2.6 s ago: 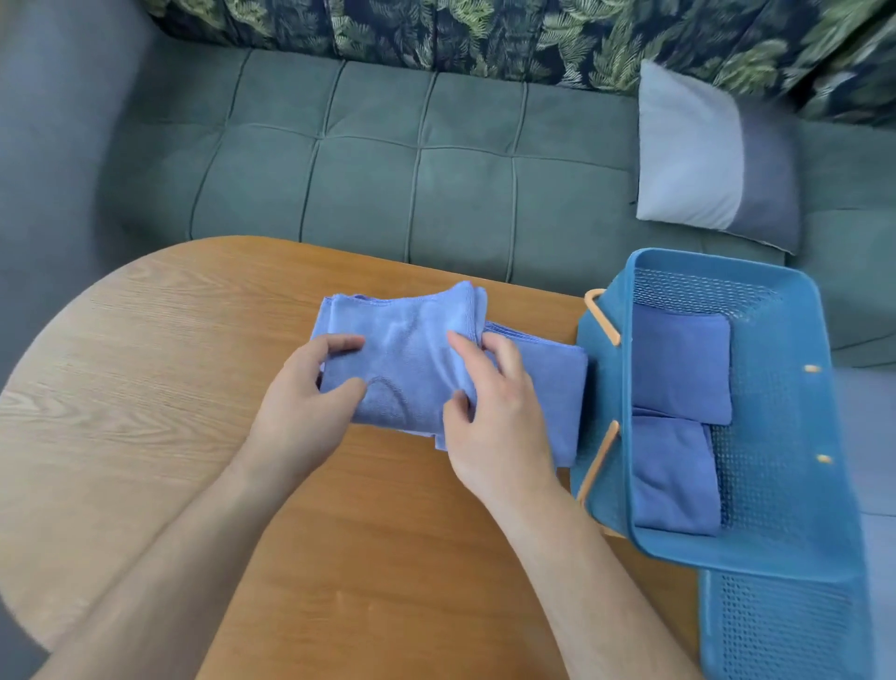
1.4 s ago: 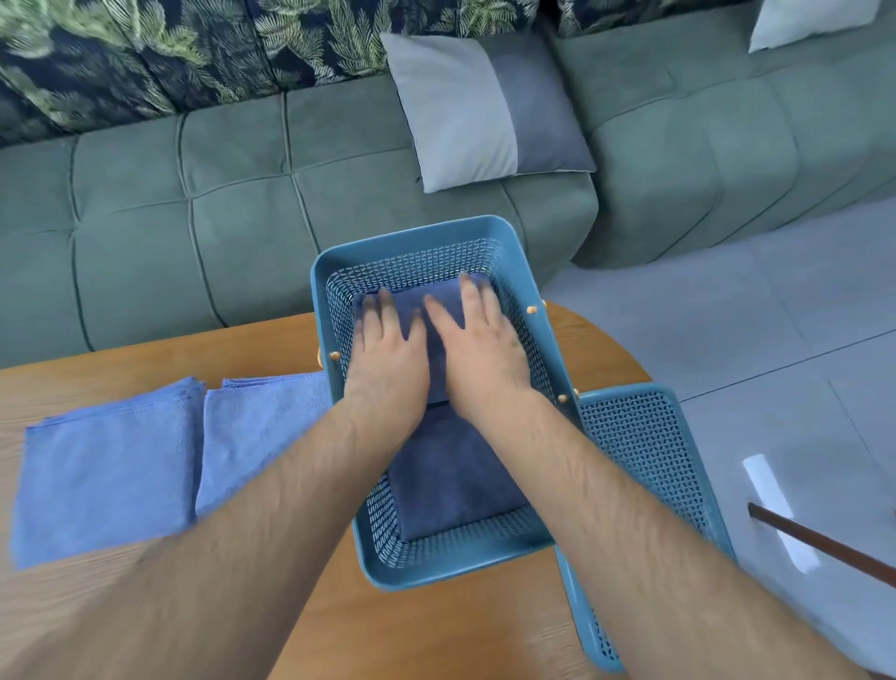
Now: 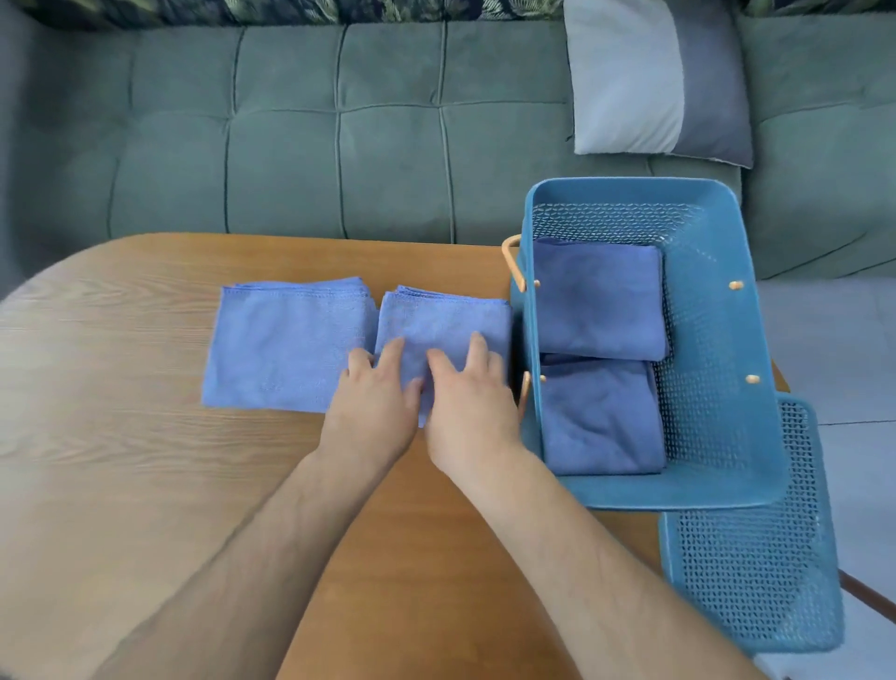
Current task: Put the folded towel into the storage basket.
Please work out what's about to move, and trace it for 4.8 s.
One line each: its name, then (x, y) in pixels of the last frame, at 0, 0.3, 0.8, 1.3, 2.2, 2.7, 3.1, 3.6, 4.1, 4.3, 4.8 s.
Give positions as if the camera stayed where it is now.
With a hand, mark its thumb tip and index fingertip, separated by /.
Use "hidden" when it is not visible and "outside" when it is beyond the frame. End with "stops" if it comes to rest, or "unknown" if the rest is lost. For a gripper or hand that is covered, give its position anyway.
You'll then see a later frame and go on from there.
folded blue towel: (442, 351) (439, 354) (416, 343) (632, 386) (597, 415) (612, 418) stops
folded blue towel: (288, 345) (288, 345) (288, 345) (288, 345) (288, 345) (288, 345) (288, 345) (281, 344) (279, 337) (366, 292) (615, 275)
left hand: (413, 377)/(399, 339) (405, 379)/(399, 343) (388, 382)/(388, 316) (621, 434)/(613, 376) (583, 419)/(587, 360) (533, 354)/(515, 294) (347, 357)/(325, 309) (255, 382)/(239, 348) (254, 378)/(240, 316) (337, 349)/(317, 275) (562, 334)/(570, 280)
right hand: (438, 405)/(432, 353) (443, 406)/(441, 357) (461, 384)/(445, 332) (664, 420)/(639, 364) (615, 422)/(610, 356) (544, 394)/(544, 320) (389, 374)/(376, 307) (305, 376)/(323, 337) (333, 364)/(316, 296) (429, 336)/(417, 257) (659, 315)/(660, 255)

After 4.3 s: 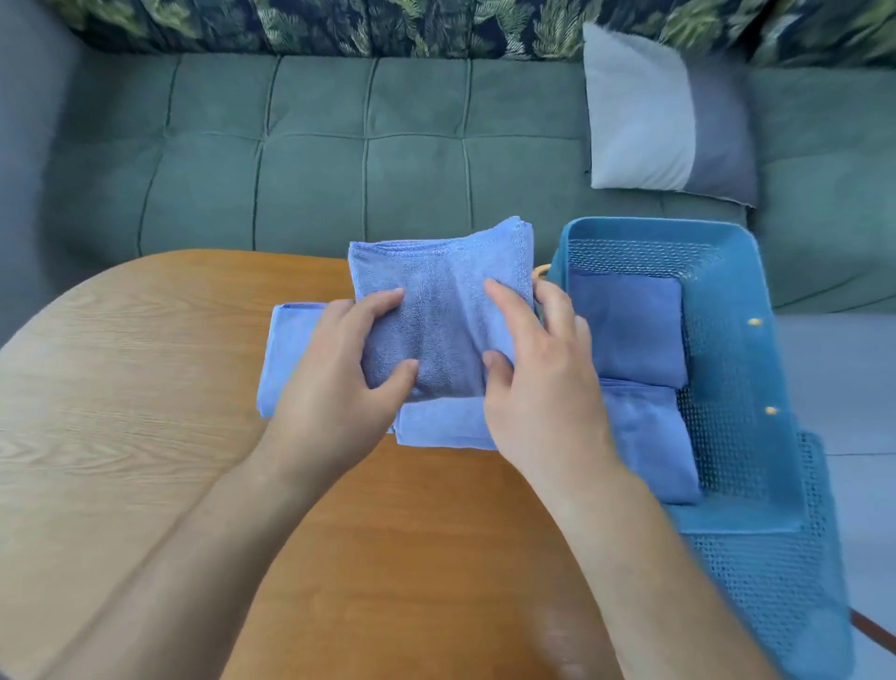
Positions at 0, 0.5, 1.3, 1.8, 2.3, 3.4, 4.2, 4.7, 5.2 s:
folded blue towel: (442, 311) (668, 306) (634, 313) (651, 321) stops
folded blue towel: (448, 421) (448, 421) (448, 421) (448, 421) (448, 421) (690, 412) (637, 423) (654, 445) (654, 445)
left hand: (413, 363)/(399, 292) (611, 360)/(621, 308) (614, 353)/(634, 299) (595, 342)/(596, 310) (469, 406)/(468, 369) (684, 451)/(677, 389) (615, 426)/(620, 374) (641, 425)/(645, 386) (394, 366)/(380, 329)
right hand: (499, 356)/(494, 282) (707, 348)/(709, 291) (615, 343)/(634, 293) (678, 371)/(686, 328) (484, 421)/(492, 368) (706, 456)/(701, 402) (642, 432)/(639, 384) (670, 421)/(669, 377) (428, 377)/(440, 325)

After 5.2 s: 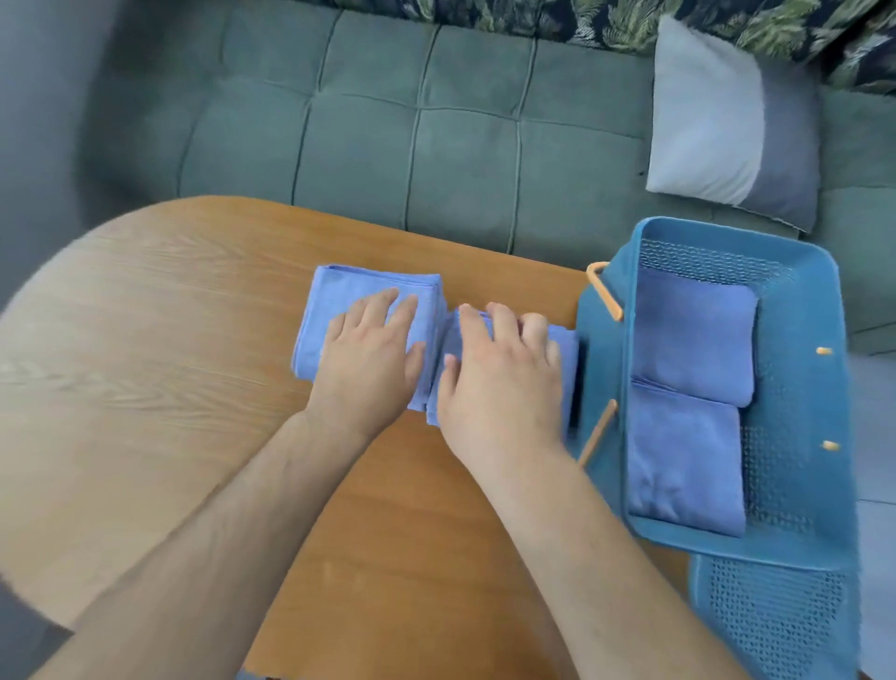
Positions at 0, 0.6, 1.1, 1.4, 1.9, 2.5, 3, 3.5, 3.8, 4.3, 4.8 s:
folded blue towel: (367, 329) (360, 331) (430, 299) (655, 298) (689, 323) (682, 325) (692, 325) stops
folded blue towel: (504, 376) (504, 376) (504, 376) (504, 376) (504, 376) (504, 376) (504, 376) (504, 376) (497, 362) (501, 364) (548, 323)
left hand: (414, 346)/(403, 307) (324, 347)/(316, 312) (398, 326)/(391, 275) (619, 322)/(619, 263) (651, 337)/(653, 312) (640, 313)/(640, 297) (520, 329)/(526, 283) (467, 378)/(456, 334) (469, 375)/(464, 337) (466, 384)/(467, 342) (494, 341)/(502, 294)
right hand: (452, 361)/(469, 308) (387, 344)/(383, 322) (474, 331)/(476, 283) (671, 328)/(699, 285) (683, 342)/(726, 312) (638, 317)/(659, 275) (554, 334)/(555, 293) (484, 380)/(513, 334) (490, 381)/(514, 342) (525, 393)/(524, 359) (576, 373)/(571, 299)

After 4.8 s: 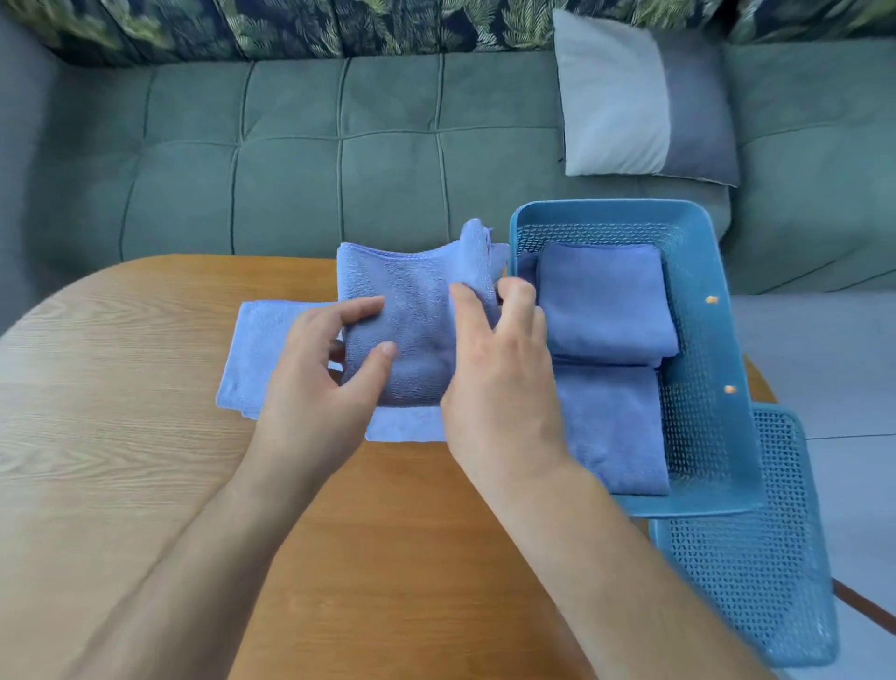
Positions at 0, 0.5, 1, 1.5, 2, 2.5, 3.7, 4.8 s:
folded blue towel: (417, 320) (638, 409) (612, 419) (614, 428) stops
folded blue towel: (409, 423) (409, 423) (409, 423) (409, 423) (409, 423) (434, 375) (603, 247) (623, 294)
left hand: (388, 344)/(384, 299) (619, 435)/(606, 382) (578, 450)/(593, 356) (577, 423)/(594, 350) (440, 389)/(430, 345) (428, 404)/(415, 372) (579, 270)/(570, 231) (581, 319)/(577, 278)
right hand: (481, 363)/(465, 293) (674, 440)/(668, 385) (590, 437)/(604, 356) (606, 434)/(629, 356) (459, 410)/(471, 344) (448, 403)/(460, 373) (643, 288)/(651, 218) (611, 312)/(629, 269)

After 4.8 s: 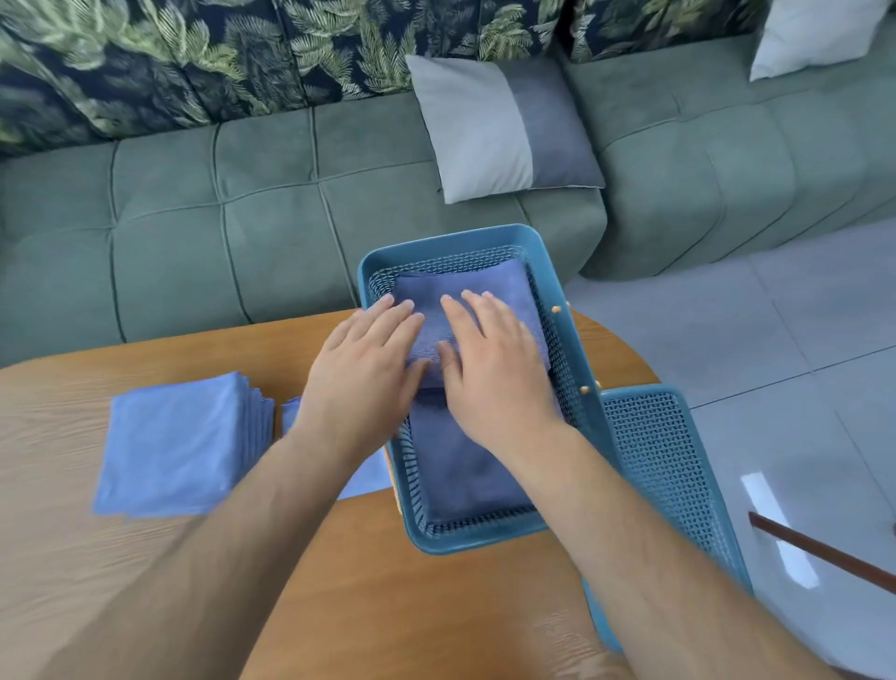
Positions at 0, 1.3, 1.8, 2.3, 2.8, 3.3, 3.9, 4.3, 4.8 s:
folded blue towel: (174, 444) (166, 459) (191, 462) (470, 440) (474, 439) (475, 455) stops
folded blue towel: hidden hidden (180, 465) (180, 465) (180, 465) (180, 465) (180, 465) (180, 460) (125, 417)
left hand: (419, 357)/(410, 319) (117, 494)/(111, 468) (163, 522)/(159, 463) (445, 481)/(445, 452) (480, 486)/(460, 374) (453, 464)/(454, 387) (198, 482)/(186, 448) (163, 498)/(154, 468) (104, 462)/(88, 419)
right hand: (444, 345)/(454, 301) (188, 479)/(190, 446) (279, 488)/(238, 415) (540, 456)/(505, 404) (474, 486)/(471, 381) (479, 462)/(469, 380) (224, 490)/(220, 453) (211, 486)/(216, 456) (188, 448)/(166, 385)

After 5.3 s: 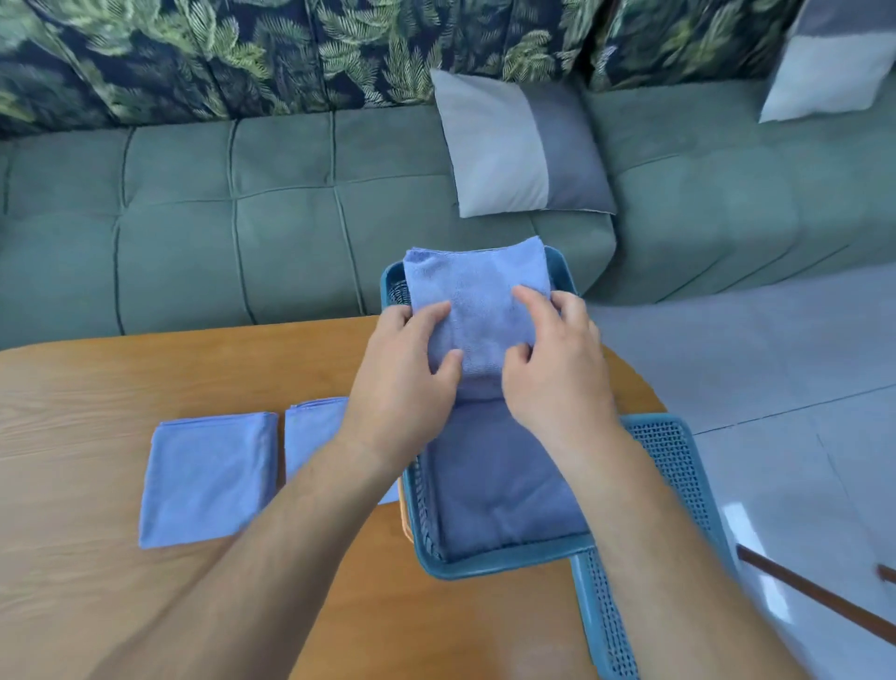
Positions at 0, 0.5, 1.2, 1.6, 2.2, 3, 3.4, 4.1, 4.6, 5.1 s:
folded blue towel: (479, 311) (489, 336) stops
folded blue towel: (209, 478) (209, 478) (209, 478) (209, 478) (205, 488) (501, 454) (501, 465) (506, 474) stops
folded blue towel: (325, 442) (325, 442) (325, 442) (325, 442) (325, 442) (325, 442) (325, 442) (325, 442) (325, 442) (342, 452)
left hand: (457, 347)/(444, 298) (467, 353)/(464, 289) (459, 360)/(464, 309) (261, 427)/(252, 386) (188, 515)/(188, 482) (476, 482)/(469, 432) (507, 521)/(468, 423) (489, 471)/(475, 382) (319, 457)/(303, 418) (312, 478)/(305, 445)
right hand: (524, 347)/(521, 288) (473, 345)/(479, 295) (473, 348)/(481, 300) (277, 427)/(282, 381) (243, 508)/(232, 469) (546, 479)/(527, 418) (506, 486)/(522, 405) (488, 447)/(508, 388) (326, 470)/(322, 419) (350, 479)/(359, 437)

